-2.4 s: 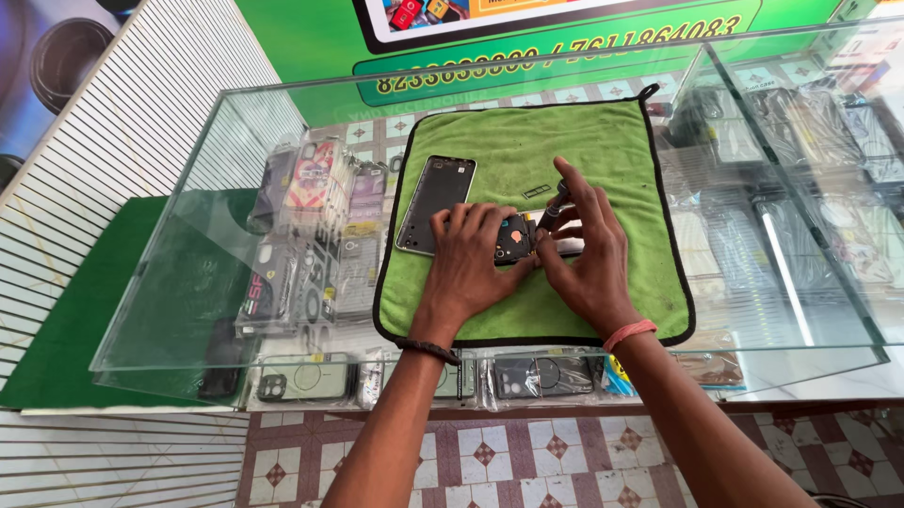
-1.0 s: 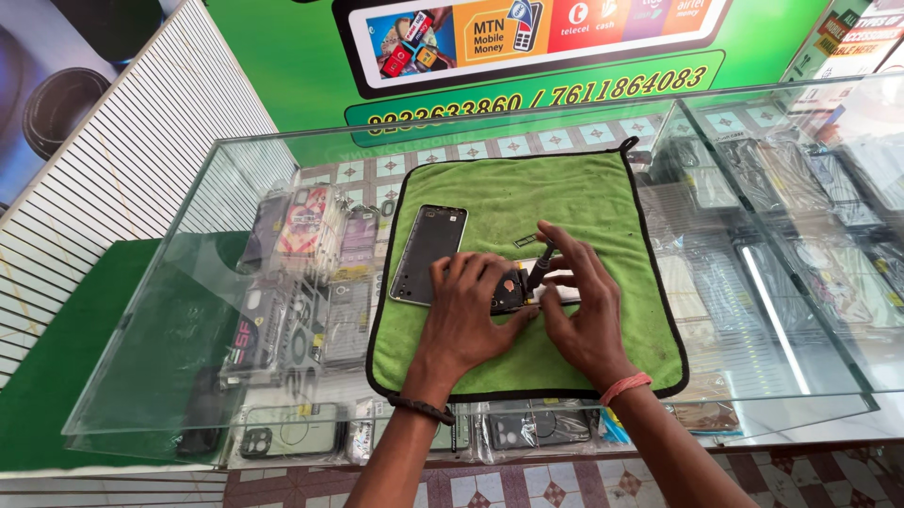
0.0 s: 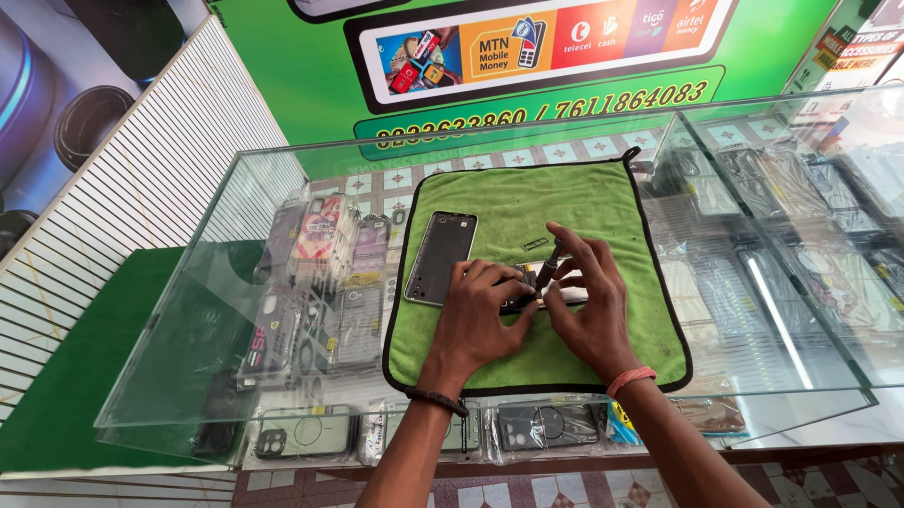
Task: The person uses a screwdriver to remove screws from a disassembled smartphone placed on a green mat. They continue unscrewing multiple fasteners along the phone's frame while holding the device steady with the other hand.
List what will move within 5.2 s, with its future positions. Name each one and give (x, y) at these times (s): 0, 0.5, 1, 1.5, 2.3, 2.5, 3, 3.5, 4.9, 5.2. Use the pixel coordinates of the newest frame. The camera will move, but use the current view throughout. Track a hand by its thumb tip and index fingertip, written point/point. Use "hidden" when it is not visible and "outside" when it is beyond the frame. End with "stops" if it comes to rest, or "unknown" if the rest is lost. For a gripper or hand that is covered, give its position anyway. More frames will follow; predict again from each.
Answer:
small dark screwdriver: (549, 268) (548, 267) (565, 257) (575, 252) (572, 252) (571, 252) (569, 251) (554, 245) (532, 237) (528, 236)
left hand: (533, 309)/(528, 293) (533, 310)/(528, 297) (532, 308)/(526, 294) (483, 261)/(478, 257) (507, 287)/(505, 258) (521, 296)/(512, 263) (543, 318)/(514, 249) (539, 311)/(512, 268) stops
right hand: (552, 284)/(552, 222) (547, 288)/(551, 220) (549, 277)/(584, 216) (557, 268)/(598, 215) (565, 256)/(593, 222) (567, 255)/(593, 226) (568, 256)/(594, 215) (552, 250)/(577, 203) (524, 243)/(523, 206) (523, 246)/(514, 197)

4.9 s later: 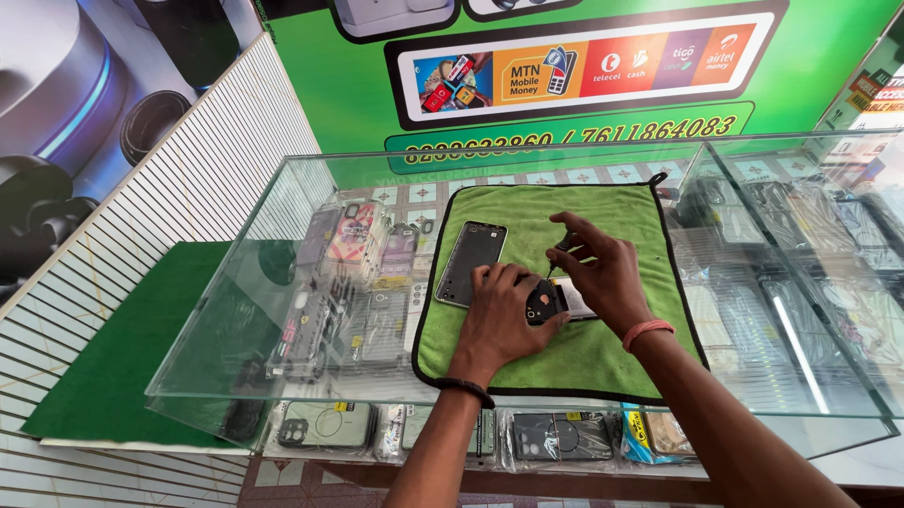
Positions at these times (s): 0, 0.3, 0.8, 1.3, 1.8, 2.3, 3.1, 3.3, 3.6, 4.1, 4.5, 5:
right hand: (552, 254)/(554, 218) (552, 256)/(546, 208) (556, 260)/(556, 208) (550, 257)/(553, 208) (543, 255)/(542, 208) (543, 258)/(547, 211) (562, 259)/(564, 206) (556, 258)/(562, 211) (559, 257)/(548, 208) (556, 259)/(545, 210) (549, 269)/(572, 210) (547, 269)/(563, 213)

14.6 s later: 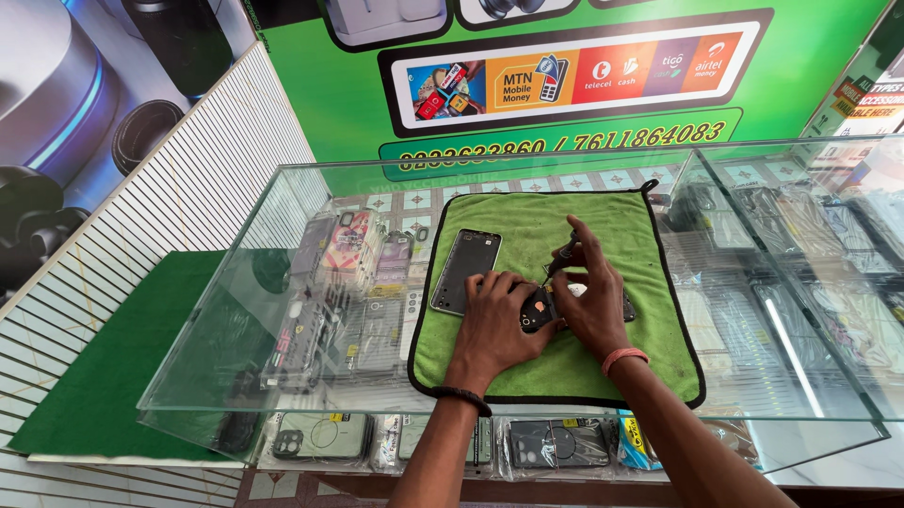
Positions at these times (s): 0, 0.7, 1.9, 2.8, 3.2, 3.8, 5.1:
small dark screwdriver: (561, 257) (570, 253) (577, 257) (574, 271) (563, 276) (535, 276) (539, 273)
left hand: (555, 326)/(534, 291) (557, 326)/(535, 290) (496, 292)/(502, 265) (519, 295)/(525, 285) stops
right hand: (555, 273)/(569, 213) (564, 266)/(584, 217) (568, 263)/(595, 224) (566, 284)/(586, 234) (554, 290)/(573, 239) (524, 293)/(523, 246) (534, 284)/(530, 236)

